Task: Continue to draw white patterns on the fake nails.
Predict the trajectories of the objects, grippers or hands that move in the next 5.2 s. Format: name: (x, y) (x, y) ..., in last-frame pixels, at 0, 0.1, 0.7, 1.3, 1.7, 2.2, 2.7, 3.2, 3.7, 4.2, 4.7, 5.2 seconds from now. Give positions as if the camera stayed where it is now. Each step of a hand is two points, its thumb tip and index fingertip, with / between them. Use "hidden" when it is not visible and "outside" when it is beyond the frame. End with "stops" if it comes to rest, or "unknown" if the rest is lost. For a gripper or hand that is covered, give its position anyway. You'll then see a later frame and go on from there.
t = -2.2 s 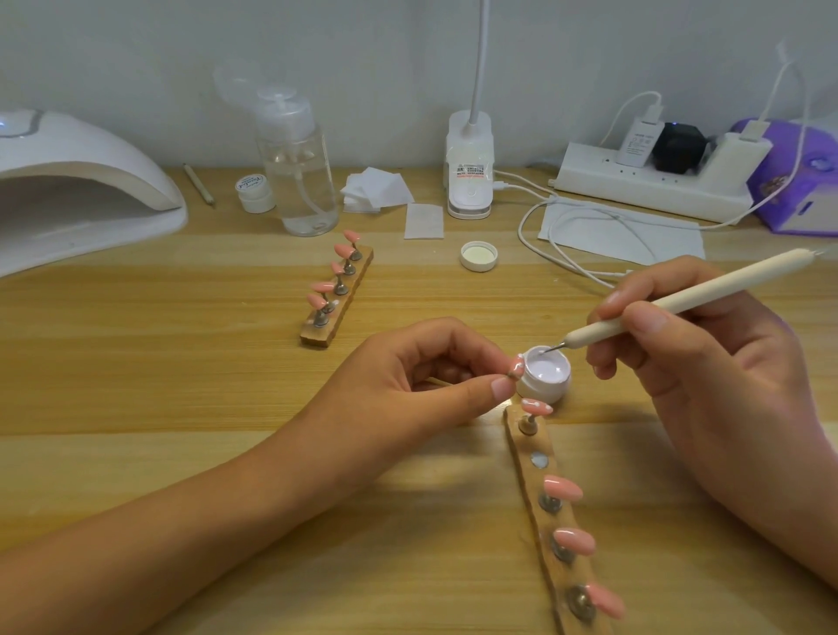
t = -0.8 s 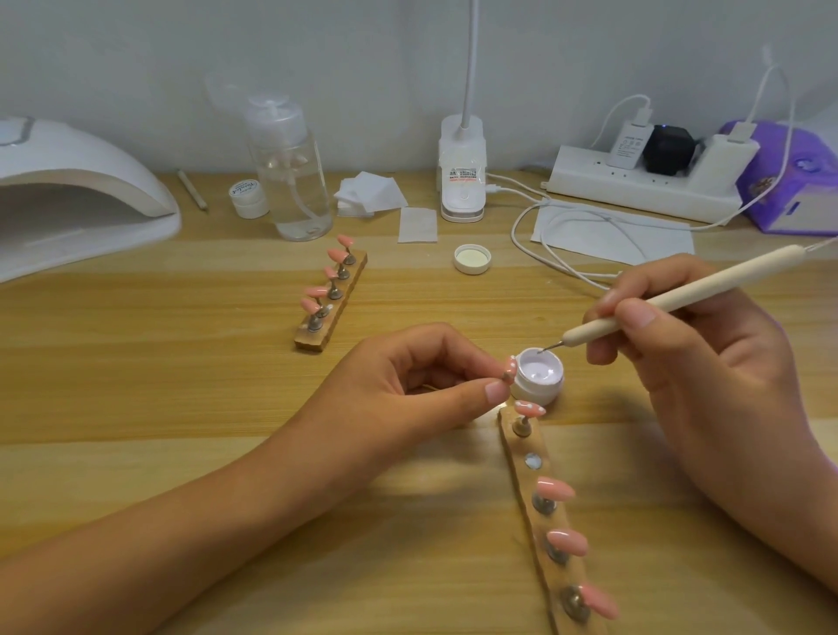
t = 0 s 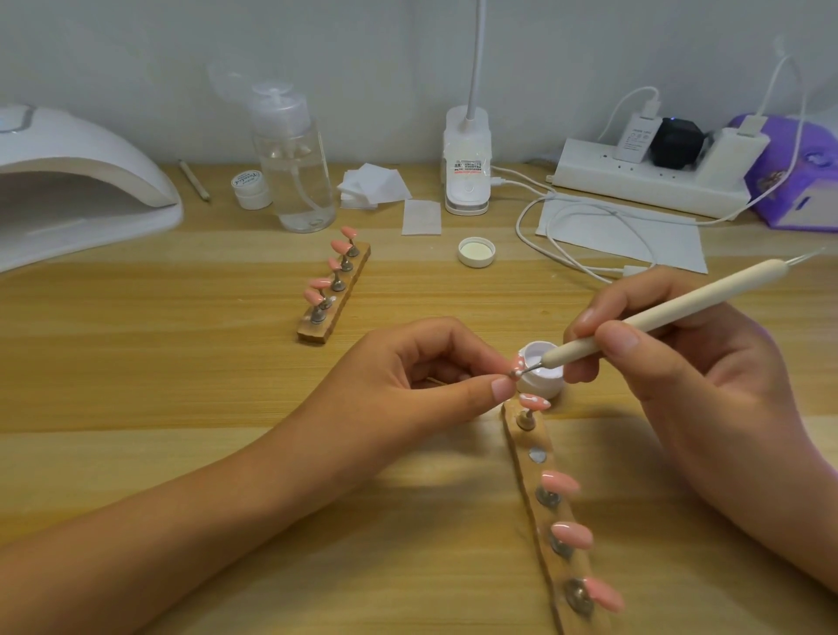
cream dotting tool: (665, 313) (669, 312) (668, 311) (685, 311) (698, 268) (687, 253) (669, 275) (626, 299) (698, 278) (670, 290) (657, 298) (650, 300)
pink fake nail on metal stand: (519, 367) (519, 367) (517, 367) (517, 367) (505, 346) (572, 451) (550, 445) stops
pink fake nail on metal stand: (558, 486) (558, 486) (558, 486) (558, 486) (558, 486) (558, 486) (559, 486) (555, 440) (515, 354) (518, 377) stops
left hand: (519, 399)/(523, 382) (518, 398)/(522, 381) (521, 400)/(526, 377) (511, 395)/(524, 380) (518, 384)/(510, 364) (554, 449)/(546, 449) (549, 481)/(571, 470) (542, 434)/(568, 425) (504, 390)/(513, 366) (519, 409)/(503, 388) (516, 403)/(503, 387) (511, 400)/(510, 386)
right hand: (621, 322)/(591, 321) (624, 318)/(597, 318) (624, 318)/(596, 314) (636, 316)/(607, 317) (646, 270)/(647, 285) (647, 241)/(642, 250) (601, 284)/(583, 303) (571, 321)/(558, 337) (654, 295)/(637, 296) (643, 295)/(610, 307) (629, 305)/(591, 312) (624, 304)/(588, 311)

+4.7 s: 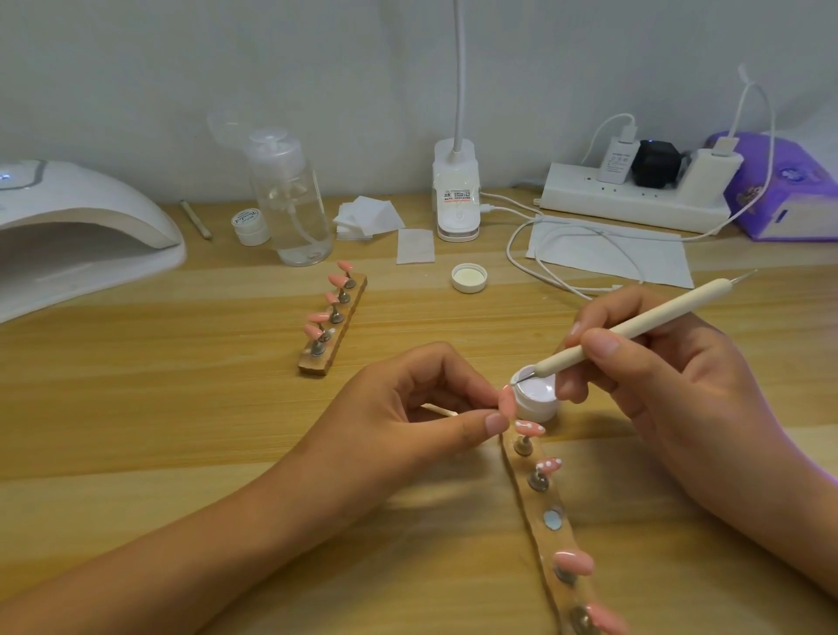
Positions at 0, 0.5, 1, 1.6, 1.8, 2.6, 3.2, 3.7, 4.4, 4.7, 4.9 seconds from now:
cream dotting tool: (634, 327) (628, 330) (628, 330) (630, 330) (630, 330) (625, 334) (674, 300) (642, 331) (635, 336) stops
pink fake nail on metal stand: (507, 403) (508, 405) (507, 405) (508, 405) (507, 405) (501, 387) (505, 385) (508, 393) stops
left hand: (510, 429)/(498, 415) (505, 427)/(504, 413) (508, 429)/(501, 413) (507, 429)/(500, 413) (506, 430)/(501, 413) (498, 409)/(502, 397) (502, 410)/(512, 396) (507, 417)/(509, 402) stops
right hand: (607, 336)/(576, 340) (603, 336)/(573, 340) (603, 340)/(573, 343) (606, 342)/(575, 345) (602, 344)/(573, 344) (575, 359)/(569, 366) (621, 307)/(624, 317) (592, 352)/(584, 347) (595, 356)/(579, 356) (588, 360)/(579, 356) (597, 356)/(582, 354)

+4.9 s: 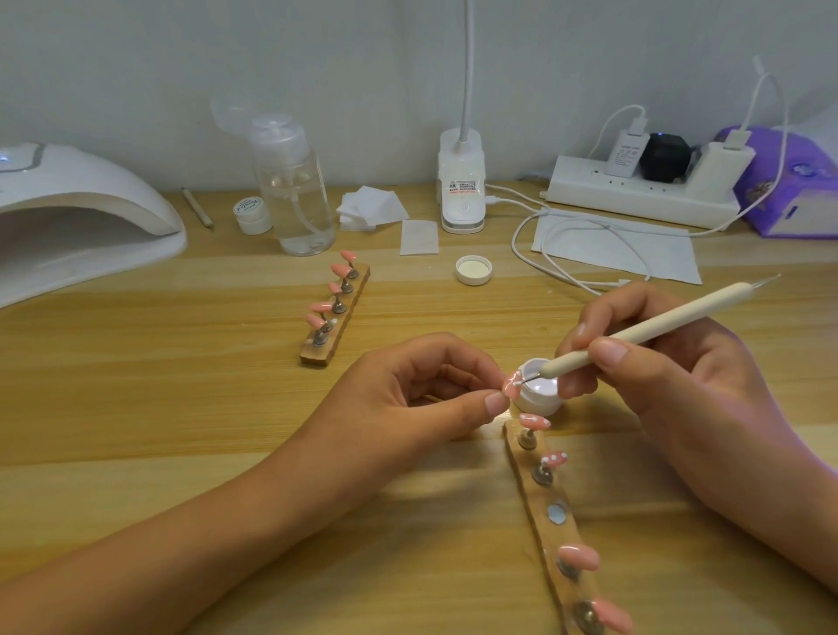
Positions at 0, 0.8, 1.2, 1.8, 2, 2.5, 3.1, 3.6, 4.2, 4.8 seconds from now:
cream dotting tool: (647, 330) (658, 300) (634, 322) (698, 292) (669, 314) (653, 332) (650, 335) (650, 334) (654, 328) (637, 334)
right hand: (606, 348)/(591, 346) (601, 304)/(593, 332) (568, 335)/(568, 359) (644, 298)/(629, 314) (615, 330)/(601, 328) (607, 348)/(583, 342) (597, 355)/(581, 353) (594, 351)/(582, 350) (576, 348)/(576, 359) (575, 356)/(573, 371)

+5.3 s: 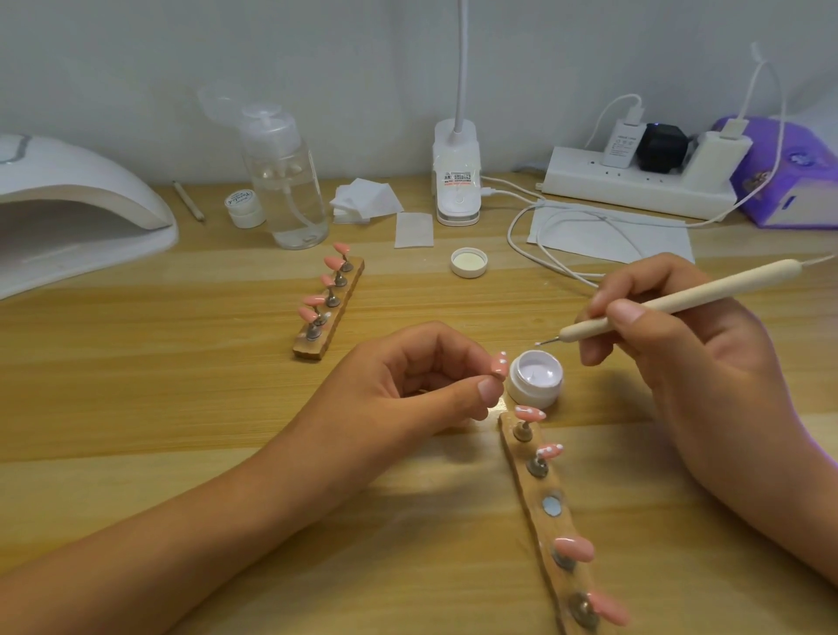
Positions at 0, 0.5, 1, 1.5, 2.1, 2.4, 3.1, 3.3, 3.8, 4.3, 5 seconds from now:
cream dotting tool: (680, 301) (651, 324) (646, 327) (646, 329) (648, 328) (652, 325) (639, 321) (635, 322) (673, 303) (654, 325) (647, 329)
right hand: (624, 314)/(609, 318) (605, 330)/(576, 332) (588, 341)/(571, 338) (593, 339)/(570, 338) (601, 332)/(574, 332) (603, 333)/(578, 333) (563, 339)/(565, 353) (561, 342)/(563, 357) (598, 318)/(592, 330) (615, 327)/(579, 333) (599, 329)/(567, 338)

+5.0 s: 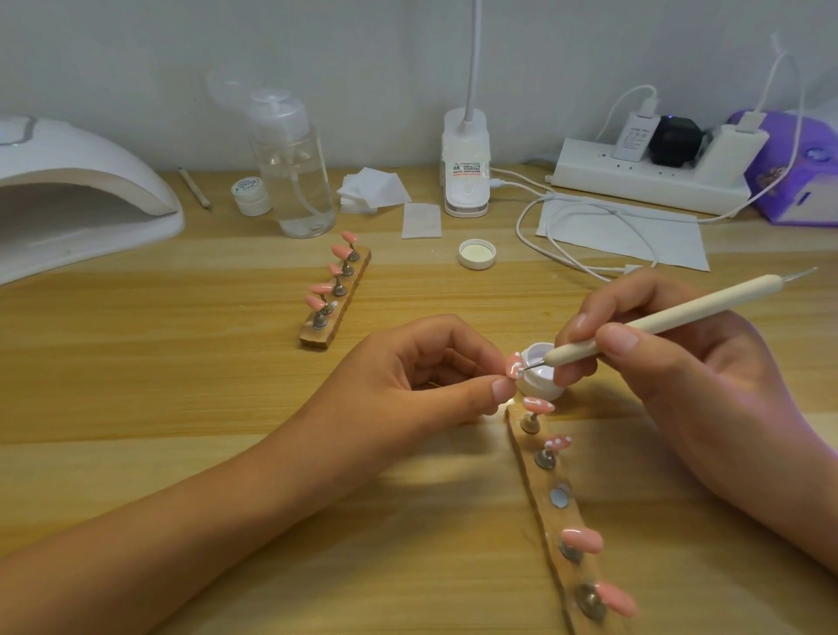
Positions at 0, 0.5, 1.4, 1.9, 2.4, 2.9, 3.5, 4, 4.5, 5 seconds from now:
cream dotting tool: (664, 319) (669, 316) (661, 312) (684, 293) (692, 275) (675, 283) (644, 298) (636, 306) (693, 260) (684, 271)
pink fake nail on metal stand: (515, 367) (515, 366) (517, 371) (506, 352) (565, 476) (574, 494) stops
pink fake nail on metal stand: (580, 542) (580, 542) (580, 542) (580, 542) (580, 542) (580, 542) (596, 557) (591, 555) (545, 393) (513, 351)
left hand: (514, 397)/(517, 382) (516, 398)/(522, 379) (514, 400)/(520, 383) (517, 387)/(514, 357) (564, 480)/(545, 476) (559, 512)/(541, 509) (589, 524)/(582, 517) (590, 538)/(588, 524) (543, 425)/(557, 405) (513, 383)/(535, 359)
right hand: (615, 318)/(580, 328) (620, 315)/(583, 321) (613, 319)/(581, 322) (633, 302)/(607, 303) (623, 276)/(618, 282) (605, 287)/(592, 285) (578, 314)/(579, 334) (577, 314)/(572, 336) (644, 250)/(631, 273) (641, 282)/(625, 285)

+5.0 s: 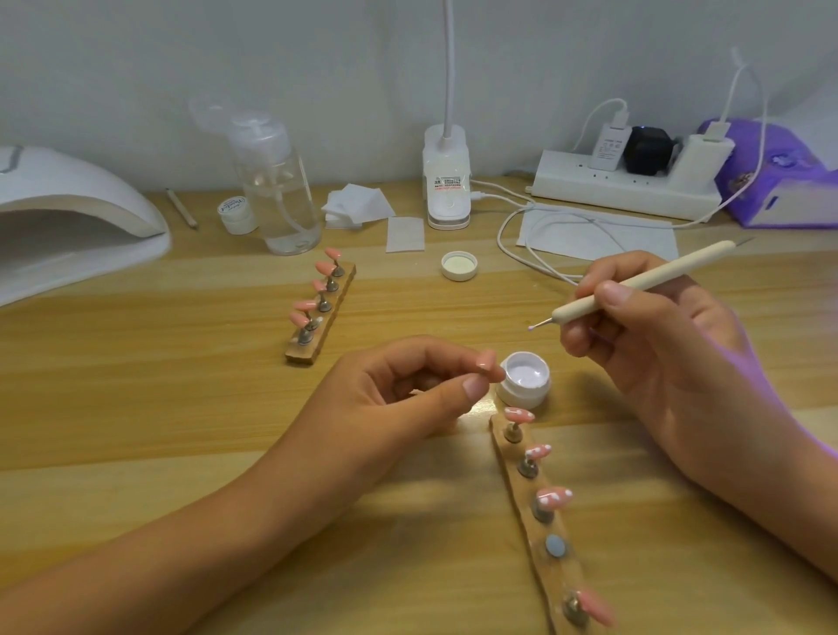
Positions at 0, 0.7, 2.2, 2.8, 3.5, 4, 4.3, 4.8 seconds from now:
cream dotting tool: (644, 281) (626, 306) (618, 313) (632, 299) (634, 296) (626, 310) (617, 316) (618, 315)
pink fake nail on metal stand: (486, 363) (500, 390) (499, 390) (494, 383) stops
left hand: (488, 394)/(508, 370) (499, 419)/(500, 403) (498, 416)/(507, 398) (494, 409)/(502, 390) (490, 404)/(505, 384) (493, 407)/(509, 391) stops
right hand: (606, 292)/(591, 297) (579, 331)/(570, 327) (571, 335)/(558, 328) (562, 327)/(564, 335) (561, 324)/(566, 332) (590, 324)/(563, 324) (569, 333)/(555, 330) (569, 338)/(556, 333)

